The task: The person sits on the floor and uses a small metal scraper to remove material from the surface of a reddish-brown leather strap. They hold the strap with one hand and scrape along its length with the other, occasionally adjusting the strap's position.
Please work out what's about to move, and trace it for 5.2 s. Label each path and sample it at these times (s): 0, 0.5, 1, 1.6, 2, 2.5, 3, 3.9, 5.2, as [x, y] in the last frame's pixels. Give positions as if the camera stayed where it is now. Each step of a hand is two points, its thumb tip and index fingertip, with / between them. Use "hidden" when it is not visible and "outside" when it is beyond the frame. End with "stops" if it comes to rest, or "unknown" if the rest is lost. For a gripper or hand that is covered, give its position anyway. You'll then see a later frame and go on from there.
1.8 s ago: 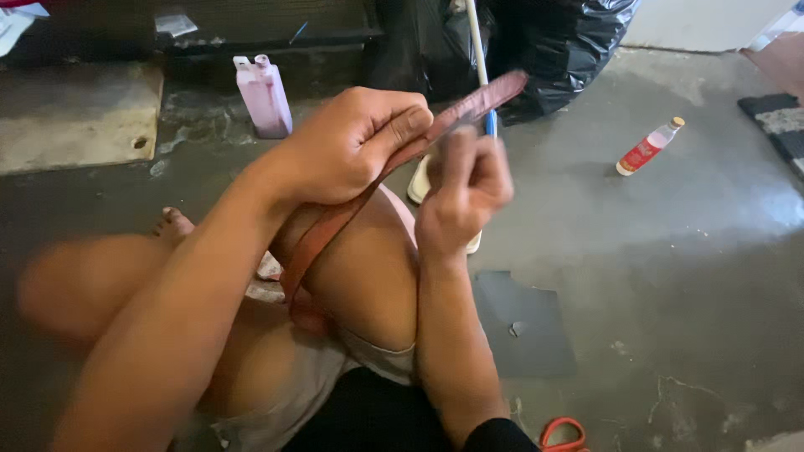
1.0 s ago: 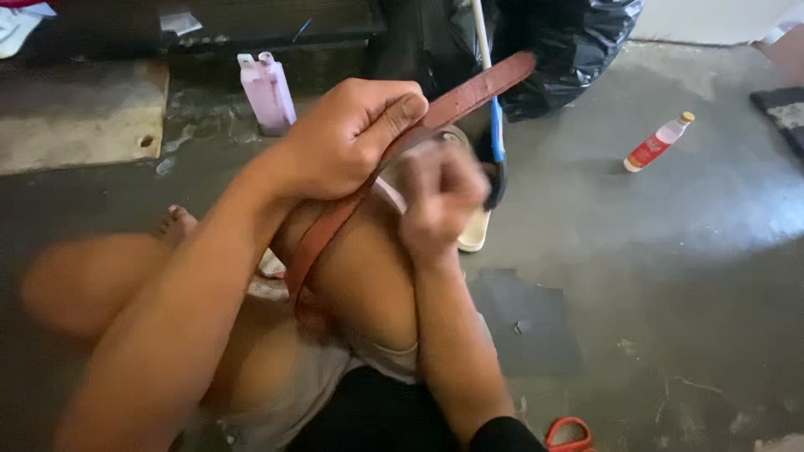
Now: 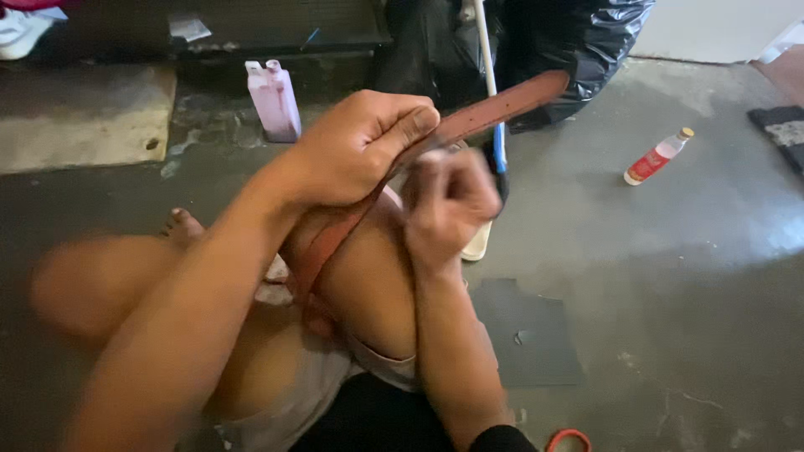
reddish-brown leather strap: [396, 167] [385, 175] [387, 173] [396, 164] [404, 157] [359, 129] [393, 123] [372, 155] [365, 157]
small gray scraper: [427, 148] [463, 138] [430, 150] [495, 148] [491, 53] [448, 51] [383, 156] [406, 132] [417, 116]
left hand: [436, 115]/[396, 150] [444, 133]/[387, 167] [439, 134]/[389, 163] [443, 122]/[400, 158] [431, 114]/[385, 148] [355, 55]/[340, 112] [385, 91]/[392, 106] [395, 101]/[404, 117] [402, 93]/[391, 126]
right hand: [432, 153]/[428, 181] [479, 137]/[464, 170] [434, 155]/[435, 193] [519, 144]/[503, 153] [504, 66]/[481, 76] [470, 39]/[450, 75] [384, 154]/[387, 176] [411, 130]/[411, 166] [418, 123]/[420, 173]

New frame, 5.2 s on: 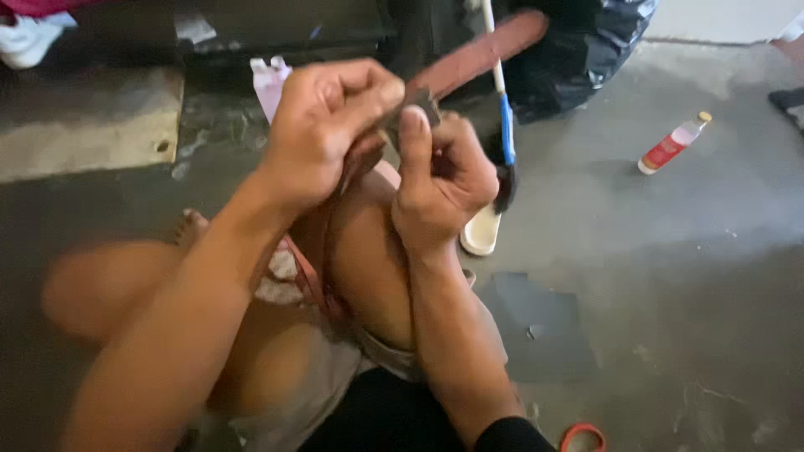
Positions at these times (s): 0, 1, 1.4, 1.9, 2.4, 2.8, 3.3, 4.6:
small gray scraper: [417, 109] [442, 108] [442, 114] [459, 96] [434, 107] [418, 126] [431, 123] [398, 134]
left hand: [401, 86]/[391, 121] [406, 103]/[392, 134] [402, 101]/[395, 135] [404, 99]/[401, 132] [404, 103]/[390, 136] [401, 103]/[393, 134] stops
right hand: [418, 117]/[422, 167] [453, 106]/[444, 151] [455, 112]/[445, 162] [473, 105]/[457, 155] [447, 117]/[439, 166] [426, 132]/[426, 178] [444, 123]/[432, 166] [402, 136]/[409, 180]

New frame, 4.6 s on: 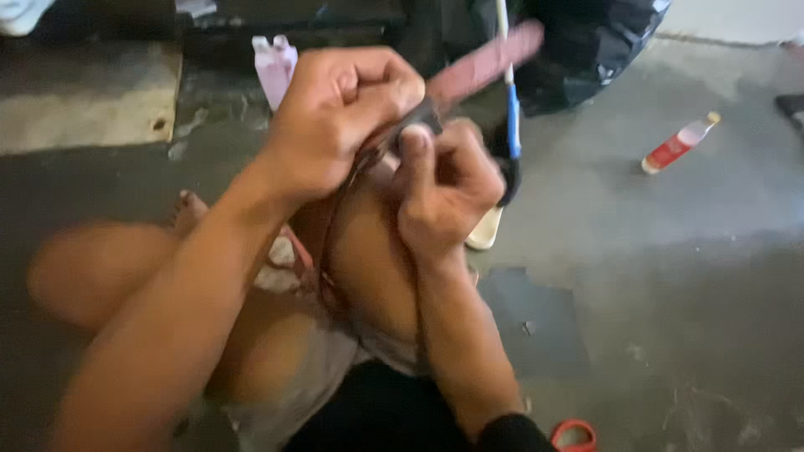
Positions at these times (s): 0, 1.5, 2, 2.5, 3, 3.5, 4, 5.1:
reddish-brown leather strap: [369, 151] [375, 152] [380, 163] [378, 159] [384, 156] [378, 154] [379, 154] [388, 175]
small gray scraper: [415, 126] [441, 157] [457, 110] [436, 123] [460, 103] [521, 107] [518, 116] [408, 166]
left hand: [418, 88]/[407, 117] [414, 82]/[373, 130] [419, 94]/[375, 145] [413, 87]/[370, 132] [419, 91]/[379, 139] [411, 83]/[375, 139] [411, 84]/[365, 134] [423, 100]/[407, 157]
right hand: [419, 129]/[422, 174] [446, 162]/[445, 200] [469, 115]/[446, 162] [447, 131]/[439, 174] [479, 107]/[458, 160] [534, 118]/[503, 147] [532, 125]/[496, 160] [411, 162]/[425, 199]

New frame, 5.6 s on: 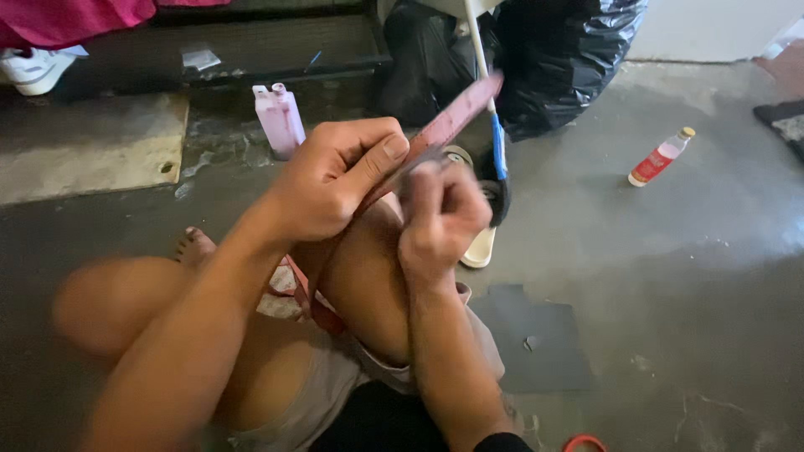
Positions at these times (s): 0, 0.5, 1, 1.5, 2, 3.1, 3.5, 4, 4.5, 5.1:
reddish-brown leather strap: [376, 193] [375, 190] [371, 195] [354, 179] [351, 189] [394, 191] [394, 196] [394, 203] [415, 189] [432, 205]
small gray scraper: [418, 163] [416, 164] [468, 150] [379, 218] [384, 217] [414, 170] [424, 154] [444, 162] hidden hidden
left hand: [404, 130]/[380, 189] [404, 131]/[381, 183] [405, 133]/[397, 180] [358, 96]/[364, 103] [356, 105]/[357, 118] [402, 164]/[407, 180] [401, 169]/[406, 191] [421, 228]/[434, 193] [401, 193]/[426, 179] [406, 207]/[430, 192]
right hand: [420, 164]/[419, 204] [416, 162]/[419, 207] [487, 149]/[468, 178] [385, 203]/[400, 233] [389, 201]/[406, 234] [373, 216]/[413, 127] [414, 198]/[435, 124] [448, 180]/[441, 141] [505, 175]/[491, 188] [510, 172]/[493, 189]

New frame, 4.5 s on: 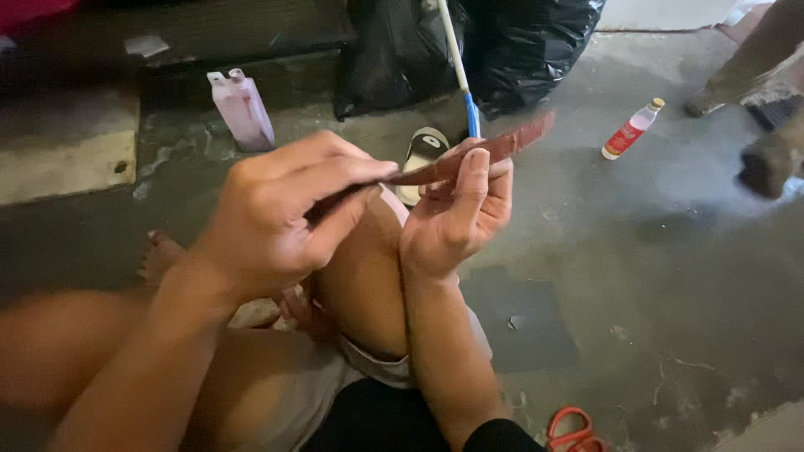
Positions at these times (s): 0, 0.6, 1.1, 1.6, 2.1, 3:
reddish-brown leather strap: [383, 181] [403, 197] [408, 199] [399, 213] [402, 208] [388, 202]
left hand: [367, 186]/[394, 170] [374, 201]/[399, 184] [374, 211]/[419, 177] [366, 237]/[427, 172] [383, 229]/[377, 225] [358, 194]/[355, 214]
right hand: [479, 159]/[465, 174] [484, 155]/[467, 175] [473, 161]/[461, 190] [456, 166]/[448, 202] [491, 162]/[469, 184] [514, 171]/[475, 172]

